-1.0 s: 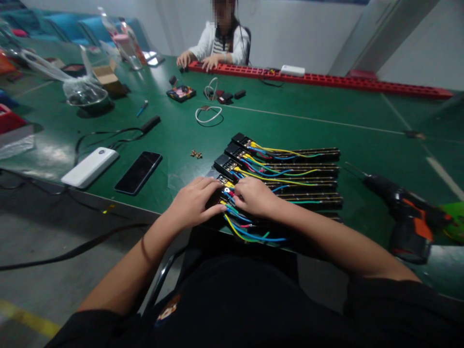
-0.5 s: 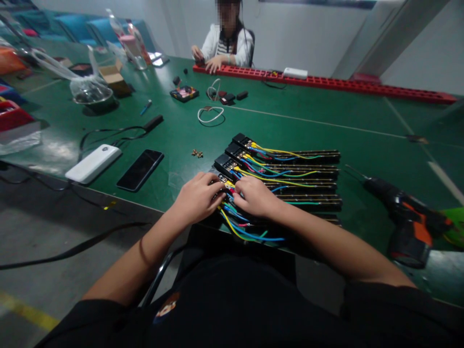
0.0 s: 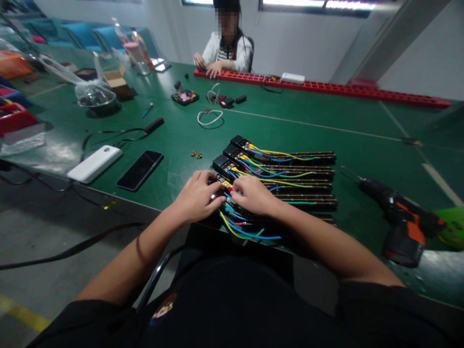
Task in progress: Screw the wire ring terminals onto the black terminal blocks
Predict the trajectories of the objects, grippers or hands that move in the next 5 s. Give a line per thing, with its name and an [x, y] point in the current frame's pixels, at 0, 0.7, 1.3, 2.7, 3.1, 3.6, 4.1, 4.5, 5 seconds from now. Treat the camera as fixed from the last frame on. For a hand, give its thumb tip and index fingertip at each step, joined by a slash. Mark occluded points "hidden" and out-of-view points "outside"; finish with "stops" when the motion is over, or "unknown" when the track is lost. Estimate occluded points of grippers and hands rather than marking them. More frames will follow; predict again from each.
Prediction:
left hand: [224, 198]/[223, 188] [231, 206]/[225, 190] [232, 206]/[227, 190] [225, 218]/[223, 199] [234, 221]/[228, 199] [243, 215]/[230, 195] [241, 222]/[229, 199] [244, 219]/[229, 201] [244, 218]/[235, 198]

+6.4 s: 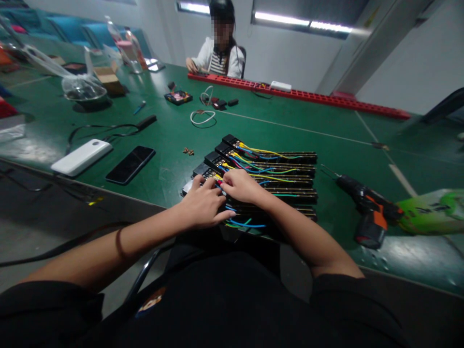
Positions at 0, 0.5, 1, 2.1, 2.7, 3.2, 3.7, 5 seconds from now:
left hand: [235, 213]/[221, 205] [234, 210]/[220, 202] [206, 181]/[203, 181] [215, 177]/[218, 178] [212, 180]/[217, 177] [205, 191]/[210, 181] stops

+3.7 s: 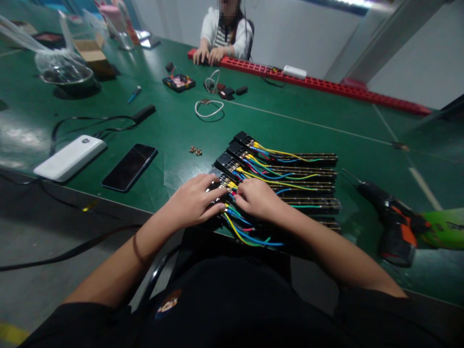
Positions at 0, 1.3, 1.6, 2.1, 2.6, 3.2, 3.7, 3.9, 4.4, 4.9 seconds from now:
left hand: [224, 206]/[227, 191] [223, 206]/[229, 190] [223, 206]/[229, 190] [221, 206]/[229, 191] [222, 206]/[228, 191] [223, 206]/[230, 191] [224, 207]/[229, 191] [220, 216]/[226, 188] [215, 218]/[225, 191] [216, 217]/[230, 191]

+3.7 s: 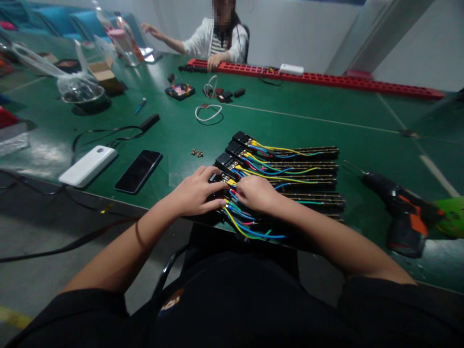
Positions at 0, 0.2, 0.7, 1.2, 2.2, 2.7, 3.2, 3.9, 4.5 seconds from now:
left hand: [224, 203]/[228, 187] [221, 211]/[225, 185] [216, 214]/[225, 188] [217, 213]/[230, 187] [214, 211]/[231, 185] [216, 210]/[232, 186] [216, 210]/[229, 187] [215, 211]/[223, 185] [216, 211]/[221, 181]
right hand: [237, 191]/[240, 194] [238, 191]/[241, 195] [241, 195]/[244, 198] [239, 191]/[241, 195] [237, 189]/[239, 191] [237, 190]/[240, 194] [244, 198]/[245, 199] [245, 199]/[248, 198] [269, 235]/[278, 204]

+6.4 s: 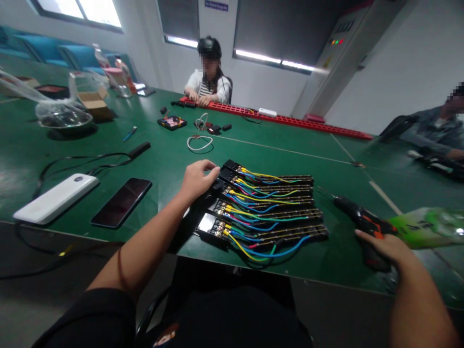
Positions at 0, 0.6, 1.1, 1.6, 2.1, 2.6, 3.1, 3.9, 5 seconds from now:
black and orange cordless drill: [368, 225] [409, 223] [382, 191] [343, 172] [317, 158] [305, 150] [294, 148] [280, 147] [273, 152]
left hand: [219, 169]/[216, 170] [224, 194]/[228, 191] [223, 198]/[231, 192] [223, 197]/[227, 195] [222, 192]/[225, 182] [228, 186]/[230, 177] [227, 182]/[232, 176] stops
right hand: [356, 231]/[372, 241] [383, 227]/[394, 229] [396, 204]/[353, 193] [354, 173]/[319, 167] [313, 156]/[291, 158] [291, 153]/[283, 149] [277, 148]/[268, 150] [263, 144]/[256, 150] [255, 158]/[244, 159]

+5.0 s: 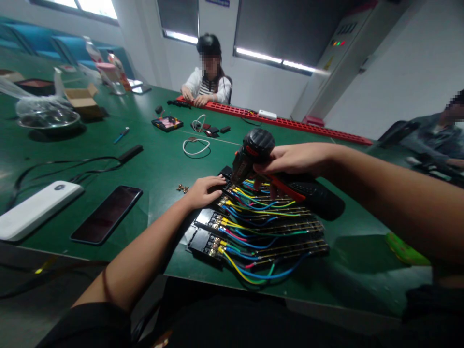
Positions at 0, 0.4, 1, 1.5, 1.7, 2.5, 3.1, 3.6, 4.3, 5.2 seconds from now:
black and orange cordless drill: [274, 171] [269, 165] [269, 162] [270, 162] [270, 161] [269, 160] [270, 159] [275, 157] [280, 160] [273, 163]
left hand: [222, 192]/[228, 183] [221, 192]/[224, 174] [222, 192]/[221, 170] [222, 193]/[221, 172] [222, 193]/[222, 173] [223, 193]/[223, 174] [222, 192]/[228, 185] [221, 191]/[230, 189] [221, 191]/[232, 188] [221, 191]/[227, 190]
right hand: [253, 176]/[242, 175] [244, 159]/[240, 167] [244, 157]/[243, 165] [246, 155]/[244, 165] [245, 153]/[242, 165] [245, 153]/[246, 165] [247, 150]/[244, 165] [251, 147]/[246, 160] [255, 149]/[249, 159] [249, 152]/[245, 165]

